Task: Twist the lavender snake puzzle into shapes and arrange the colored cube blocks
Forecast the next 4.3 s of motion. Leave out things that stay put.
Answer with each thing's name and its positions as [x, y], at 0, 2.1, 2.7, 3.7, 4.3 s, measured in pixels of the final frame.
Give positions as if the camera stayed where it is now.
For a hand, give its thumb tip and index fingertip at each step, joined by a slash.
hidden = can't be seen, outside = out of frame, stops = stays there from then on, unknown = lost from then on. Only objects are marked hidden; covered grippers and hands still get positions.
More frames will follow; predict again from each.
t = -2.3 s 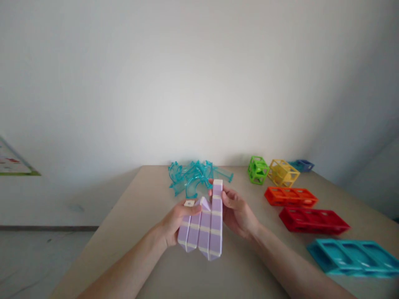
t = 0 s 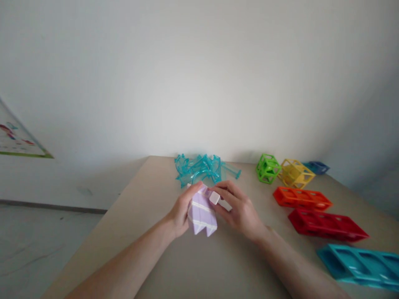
lavender snake puzzle: [203, 210] [203, 209] [205, 206] [218, 204] [230, 232]
left hand: [201, 181]/[208, 192] [212, 203]/[210, 183] [193, 180]/[213, 185] [210, 190]/[208, 186] [222, 214]/[220, 207]
right hand: [215, 204]/[208, 192] [217, 191]/[212, 203] [214, 195]/[212, 201] [225, 193]/[221, 191] [229, 198]/[230, 204]

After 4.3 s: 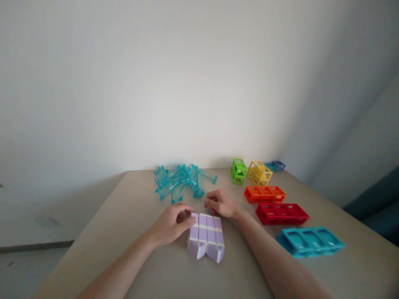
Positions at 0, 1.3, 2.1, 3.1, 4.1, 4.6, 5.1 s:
lavender snake puzzle: [206, 235] [204, 226] [202, 214] [211, 230] [156, 231] [155, 226] [122, 219]
left hand: [197, 219]/[197, 213] [194, 215]/[191, 212] [203, 226]/[198, 212] [176, 195]/[175, 199] [166, 200]/[169, 205] [151, 234]/[166, 216] [183, 192]/[184, 183]
right hand: [205, 203]/[207, 209] [204, 213]/[200, 207] [212, 200]/[199, 192] [209, 186]/[211, 193] [153, 254]/[154, 236] [210, 180]/[211, 171] [211, 176]/[211, 175]

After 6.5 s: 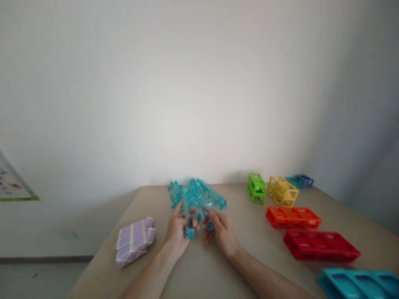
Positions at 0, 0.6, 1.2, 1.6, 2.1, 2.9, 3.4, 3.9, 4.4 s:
translucent teal straight track piece: [206, 216] [193, 227] [193, 231] [199, 220] [235, 196] [238, 199] stops
translucent teal straight track piece: [188, 218] [187, 230] [186, 234] [196, 220] [233, 195] [236, 198] stops
left hand: [192, 219]/[187, 198] [186, 204]/[193, 207] [179, 200]/[179, 199] [181, 202]/[181, 194] [200, 215]/[201, 206] [198, 212]/[198, 209] [197, 212]/[198, 210] [194, 207]/[197, 210] [191, 205]/[193, 211]
right hand: [208, 211]/[202, 220] [198, 227]/[195, 238] [193, 240]/[187, 218] [205, 224]/[200, 207] [236, 200]/[238, 198] [213, 208]/[209, 194] [218, 201]/[217, 193] [214, 205]/[216, 196] [218, 209]/[221, 207]

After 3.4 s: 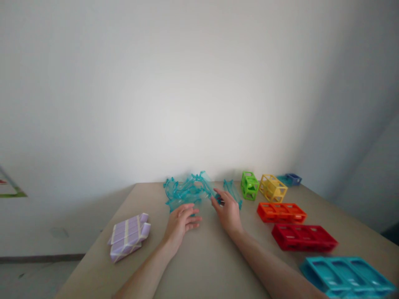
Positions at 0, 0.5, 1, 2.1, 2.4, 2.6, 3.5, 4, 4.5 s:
translucent teal straight track piece: [210, 188] [205, 186] [205, 191] [205, 191] [202, 190] [199, 190] [192, 209] [192, 199] [193, 190]
translucent teal straight track piece: hidden hidden hidden [152, 190] [155, 187] [169, 188] [185, 209] [186, 201] [187, 197]
left hand: [192, 206]/[194, 205] [190, 202]/[192, 205] [187, 200]/[188, 206] [169, 195]/[167, 199] [171, 197]/[169, 203] [182, 202]/[178, 209] [188, 207]/[186, 217] [188, 207]/[189, 215] [184, 203]/[185, 210]
right hand: [213, 196]/[212, 189] [209, 200]/[211, 191] [213, 203]/[215, 201] [201, 206]/[203, 208] [199, 207]/[199, 208] [198, 214]/[196, 216] [188, 232]/[190, 202] [194, 229]/[194, 207] [196, 222]/[194, 204]

